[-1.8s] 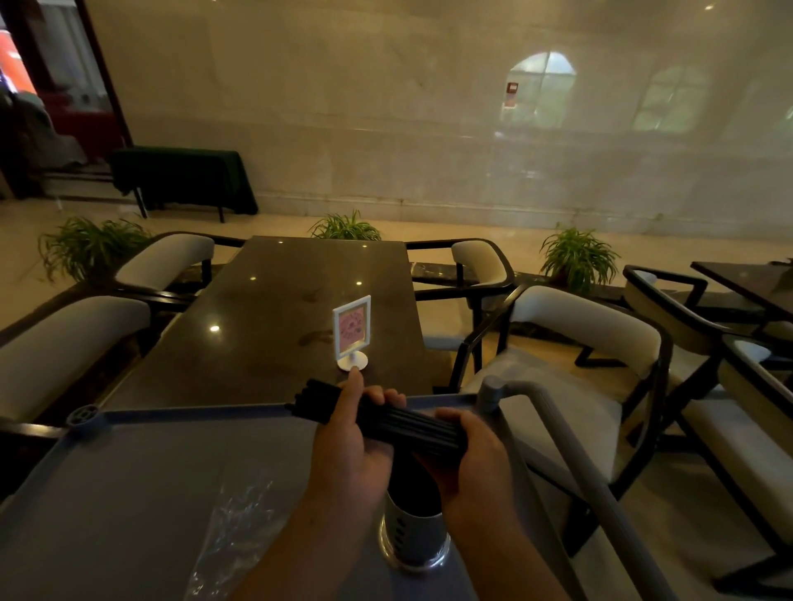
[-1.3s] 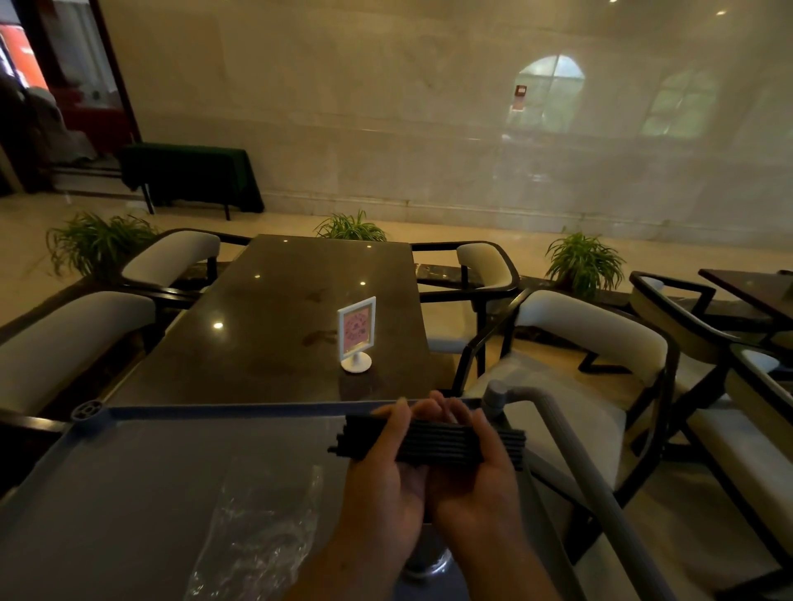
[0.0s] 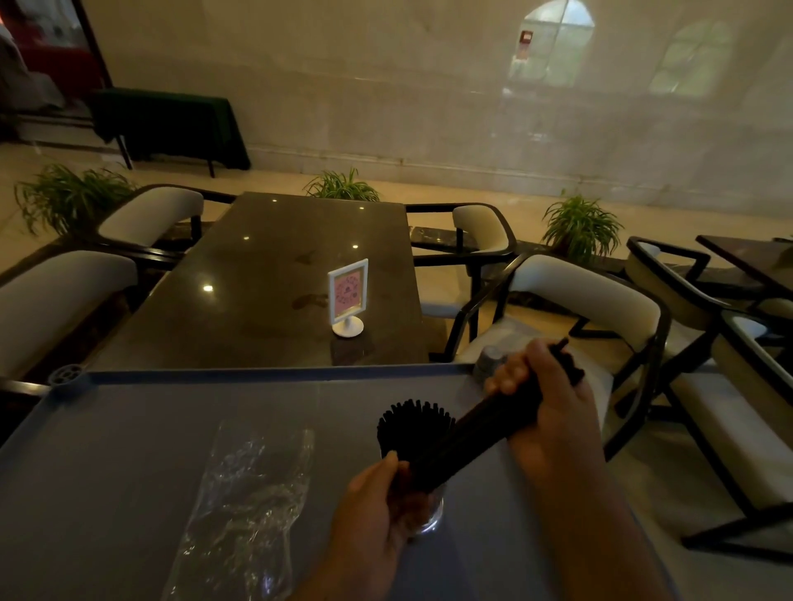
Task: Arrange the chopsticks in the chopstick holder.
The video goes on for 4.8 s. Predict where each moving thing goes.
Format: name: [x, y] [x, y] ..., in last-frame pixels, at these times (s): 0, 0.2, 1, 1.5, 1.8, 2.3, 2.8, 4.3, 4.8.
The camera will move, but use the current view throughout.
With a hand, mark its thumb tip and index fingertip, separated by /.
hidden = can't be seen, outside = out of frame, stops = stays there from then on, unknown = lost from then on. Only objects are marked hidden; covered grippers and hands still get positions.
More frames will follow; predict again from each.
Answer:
bundle of black chopsticks: [489, 421] [500, 408] [458, 442] [446, 446] [421, 442] [416, 447] [412, 450] [393, 442] [365, 407]
left hand: [398, 458]/[416, 473] [401, 478]/[414, 465] [413, 505]/[408, 449] [414, 497]/[409, 438] [417, 503]/[407, 442] [418, 500]/[378, 418] [402, 465]/[395, 419] [405, 429]/[406, 431] [382, 366]/[395, 360]
right hand: [530, 352]/[528, 357] [535, 338]/[533, 347] [441, 428]/[445, 422] [431, 438]/[442, 423] [446, 411]/[431, 420] [415, 483]/[427, 426] [417, 477]/[426, 441] [417, 459]/[417, 433] [416, 456]/[430, 423]

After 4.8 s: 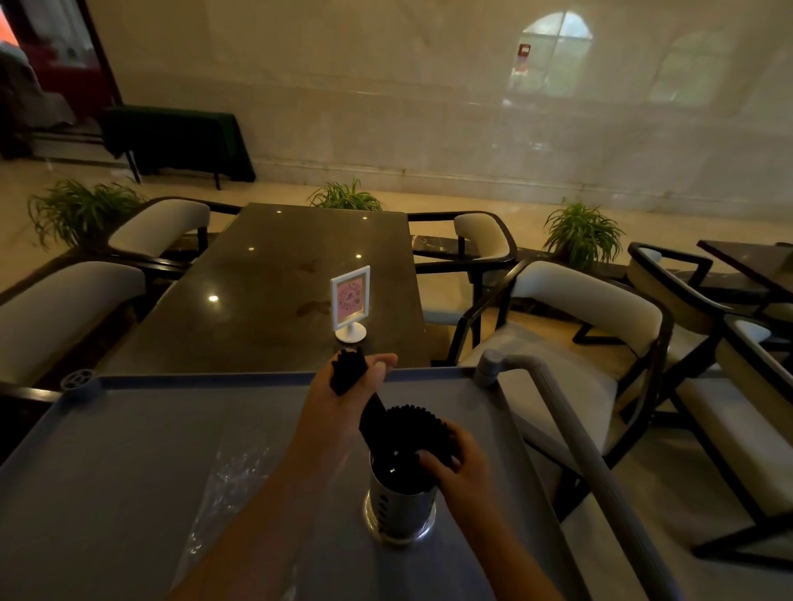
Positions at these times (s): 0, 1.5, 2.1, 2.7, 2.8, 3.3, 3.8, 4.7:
bundle of black chopsticks: [365, 403] [461, 410] [468, 424] [476, 422] [482, 417] [491, 393] [461, 388] [439, 419]
left hand: [382, 363]/[394, 358] [358, 377]/[399, 394] [397, 396]/[400, 427] [394, 441]/[393, 429] [398, 434]/[401, 431] [378, 435]/[397, 435] stops
right hand: [417, 455]/[431, 423] [488, 351]/[488, 367] [510, 366]/[505, 375] [513, 365]/[511, 370] [516, 360]/[514, 366] [516, 336]/[520, 345] [449, 353]/[448, 363] [417, 400]/[419, 405]

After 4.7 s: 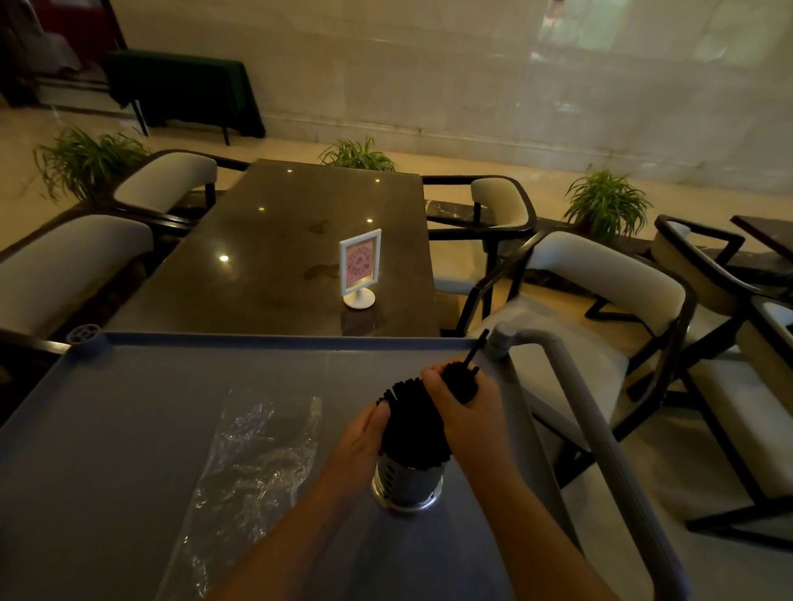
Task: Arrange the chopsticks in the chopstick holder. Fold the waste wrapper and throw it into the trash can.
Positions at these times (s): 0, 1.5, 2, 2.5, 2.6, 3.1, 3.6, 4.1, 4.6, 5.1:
bundle of black chopsticks: [449, 394] [418, 421] [414, 414] [415, 410] [414, 409] [413, 418] stops
clear plastic wrapper: [248, 481] [248, 481] [248, 481] [248, 481] [248, 481] [248, 481] [248, 481] [248, 481] [248, 481] [243, 498]
left hand: [386, 404]/[406, 406] [390, 467]/[378, 406] [408, 466]/[404, 393] [414, 407]/[417, 385] [414, 403]/[416, 382] [420, 446]/[421, 395] [415, 433]/[413, 397] [362, 392]/[355, 358] [234, 420]/[233, 435] [218, 487]/[189, 500]
right hand: [426, 373]/[428, 378] [439, 472]/[439, 416] [402, 443]/[412, 391] [413, 401]/[413, 392] [413, 394]/[415, 385] [400, 422]/[414, 390] [415, 421]/[416, 401] [434, 378]/[435, 346] [265, 446]/[258, 442] [290, 484]/[291, 506]

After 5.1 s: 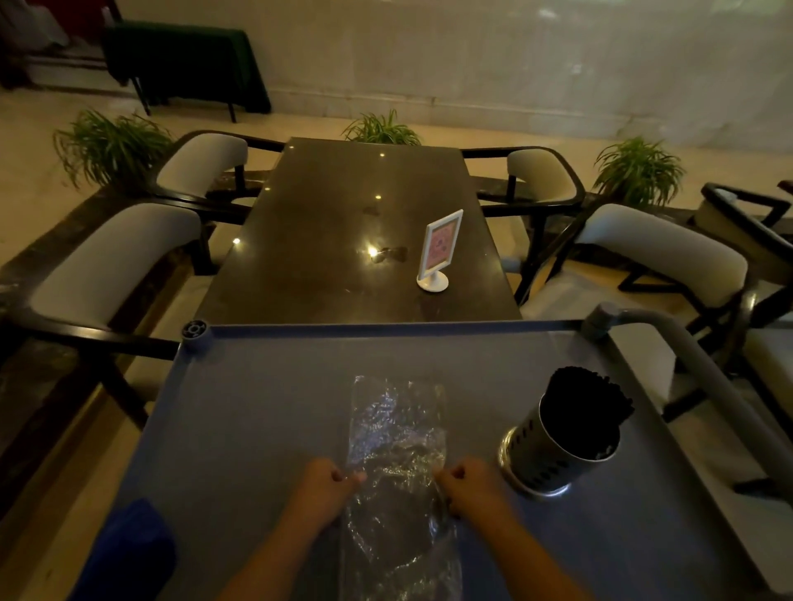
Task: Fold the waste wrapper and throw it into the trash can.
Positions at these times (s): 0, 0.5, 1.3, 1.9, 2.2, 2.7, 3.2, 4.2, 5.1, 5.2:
clear plastic wrapper: [396, 486] [407, 478] [427, 476] [442, 481] [437, 485] [432, 488] [427, 490] [442, 482] [428, 505] [423, 485]
left hand: [364, 475]/[344, 489] [362, 472]/[355, 481] [381, 454]/[377, 464] [378, 451]/[390, 439] [365, 459]/[376, 468] [404, 464]/[371, 423] [388, 466]/[384, 464] [371, 464]/[368, 485] [435, 518]/[432, 487] [426, 497]/[418, 465]
right hand: [434, 470]/[443, 492] [450, 472]/[453, 469] [464, 458]/[456, 466] [490, 437]/[472, 419] [487, 455]/[491, 455] [482, 473]/[470, 411] [470, 463]/[475, 476] [496, 430]/[492, 453] [492, 421]/[448, 436] [496, 434]/[436, 468]

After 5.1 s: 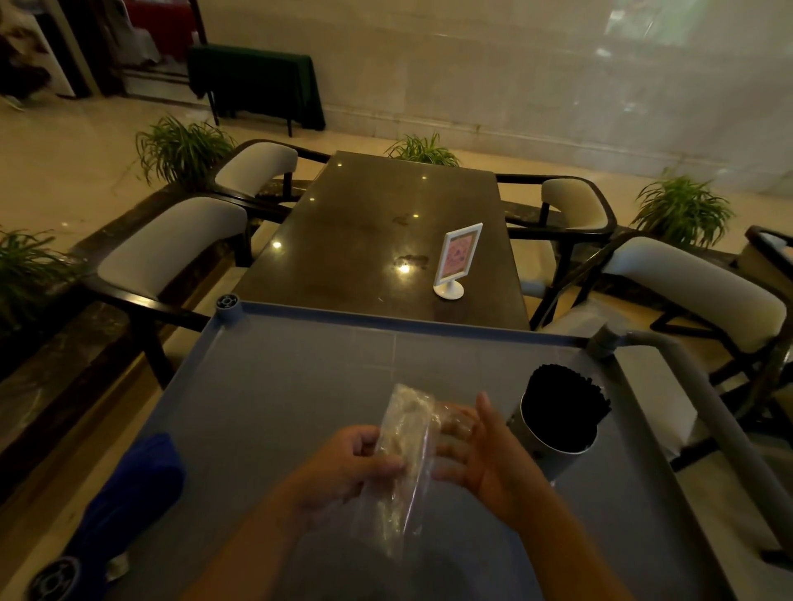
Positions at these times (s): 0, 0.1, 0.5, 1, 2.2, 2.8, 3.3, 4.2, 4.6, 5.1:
clear plastic wrapper: [403, 465] [401, 448] [410, 459] [421, 474] [418, 449] [416, 494] [419, 496] [411, 451] [421, 456] [302, 514]
left hand: [405, 472]/[410, 452] [401, 455]/[400, 432] [419, 455]/[413, 424] [406, 472]/[417, 462] [395, 445]/[406, 429] [399, 465]/[408, 464] [390, 457]/[414, 463] [389, 473]/[392, 460] [396, 473]/[411, 452] [290, 525]/[291, 504]
right hand: [470, 398]/[431, 411] [472, 410]/[416, 436] [423, 461]/[419, 450] [431, 475]/[435, 468] [443, 450]/[469, 457] [461, 416]/[395, 457] [426, 504]/[412, 489] [417, 460]/[422, 441] [434, 473]/[430, 464] [331, 511]/[329, 504]

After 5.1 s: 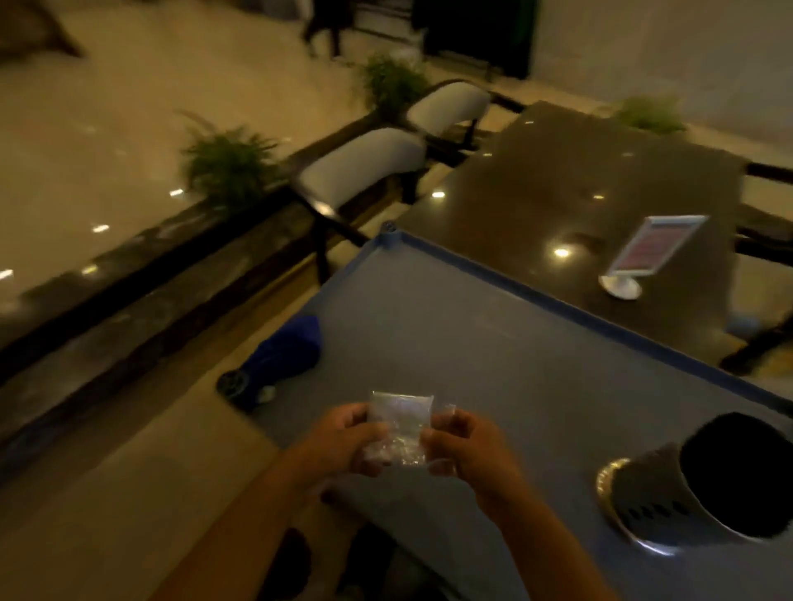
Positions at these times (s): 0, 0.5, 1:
clear plastic wrapper: [399, 429] outside outside
left hand: [387, 432]/[393, 416] outside outside
right hand: [423, 439]/[424, 433] [190, 578]/[191, 572] outside/[126, 598]

